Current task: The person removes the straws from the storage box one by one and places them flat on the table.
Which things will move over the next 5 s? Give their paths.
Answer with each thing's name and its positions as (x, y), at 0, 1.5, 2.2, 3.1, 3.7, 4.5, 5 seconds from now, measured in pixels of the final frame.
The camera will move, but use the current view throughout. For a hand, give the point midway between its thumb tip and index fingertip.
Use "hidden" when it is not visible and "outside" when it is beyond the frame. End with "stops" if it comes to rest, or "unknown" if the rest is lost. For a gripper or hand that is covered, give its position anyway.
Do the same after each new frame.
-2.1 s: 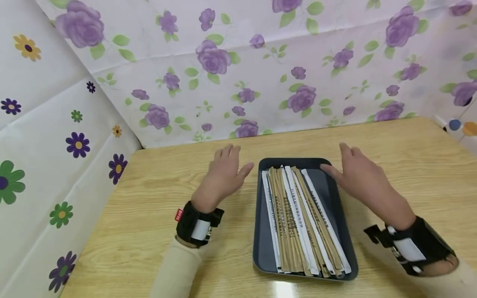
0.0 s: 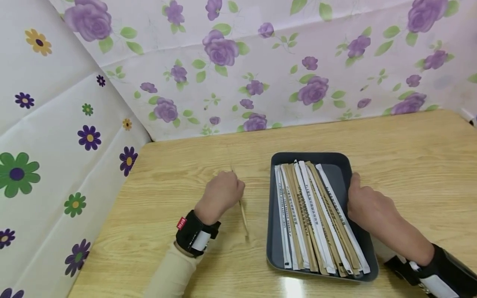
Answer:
brown paper-wrapped straw: (240, 199) (227, 196) stops
brown paper-wrapped straw: hidden hidden (308, 217) (253, 190) (220, 187) (218, 195) (220, 197)
left hand: (233, 187) (293, 185) (295, 201) (238, 166) (211, 173) (210, 181) (210, 183)

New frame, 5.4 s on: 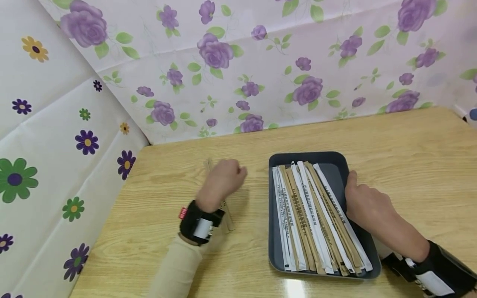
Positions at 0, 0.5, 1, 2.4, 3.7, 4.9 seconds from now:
brown paper-wrapped straw: hidden hidden (300, 214) (225, 187) (217, 185) (217, 185)
left hand: (239, 176) (296, 200) (295, 207) (216, 178) (288, 198) (285, 201)

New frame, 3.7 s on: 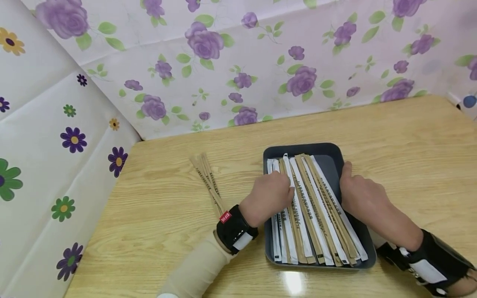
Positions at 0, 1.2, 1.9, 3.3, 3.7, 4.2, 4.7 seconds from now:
brown paper-wrapped straw: hidden (285, 206) (243, 189) (213, 185) stops
left hand: (282, 192) (279, 195) (239, 172) (269, 175) (285, 191) (286, 196) (286, 196)

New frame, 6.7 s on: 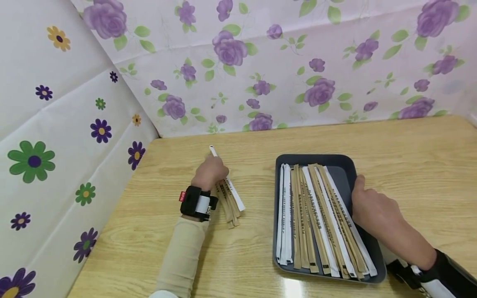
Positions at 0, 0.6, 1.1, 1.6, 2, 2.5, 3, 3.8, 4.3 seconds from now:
white paper-wrapped straw: (227, 179) (221, 190) stops
white paper-wrapped straw: hidden hidden hidden (290, 213) (294, 209) (286, 192) (262, 174) (229, 168) (227, 178)
left hand: (220, 175) (229, 176) (279, 186) (289, 213) (290, 204) (285, 191) (260, 174) (226, 168) (225, 178)

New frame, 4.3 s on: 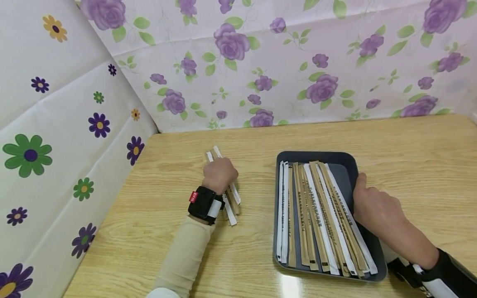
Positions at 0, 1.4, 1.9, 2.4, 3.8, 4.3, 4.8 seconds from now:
brown paper-wrapped straw: hidden (302, 211) (296, 194) (279, 186) (238, 179) stops
left hand: (226, 175) (299, 207) (289, 189) (272, 177) (231, 175) (285, 184) (296, 203)

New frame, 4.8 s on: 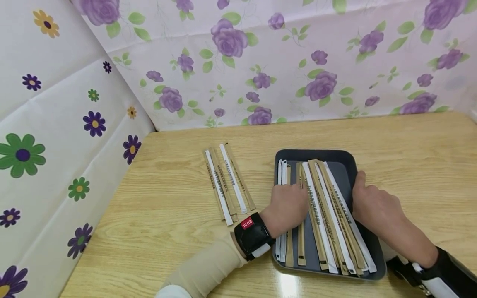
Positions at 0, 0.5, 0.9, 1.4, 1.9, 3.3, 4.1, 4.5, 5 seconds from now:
brown paper-wrapped straw: (300, 214) (301, 214) (281, 184) (252, 170) (232, 172) (229, 180) (229, 180) (229, 180) hidden
white paper-wrapped straw: hidden hidden (318, 216) (318, 216) (318, 216) (317, 216) (304, 207) (287, 185) (265, 169)
left hand: (294, 202) (295, 199) (272, 173) (242, 162) (226, 165) (306, 213) (295, 202) (279, 183) (256, 168)

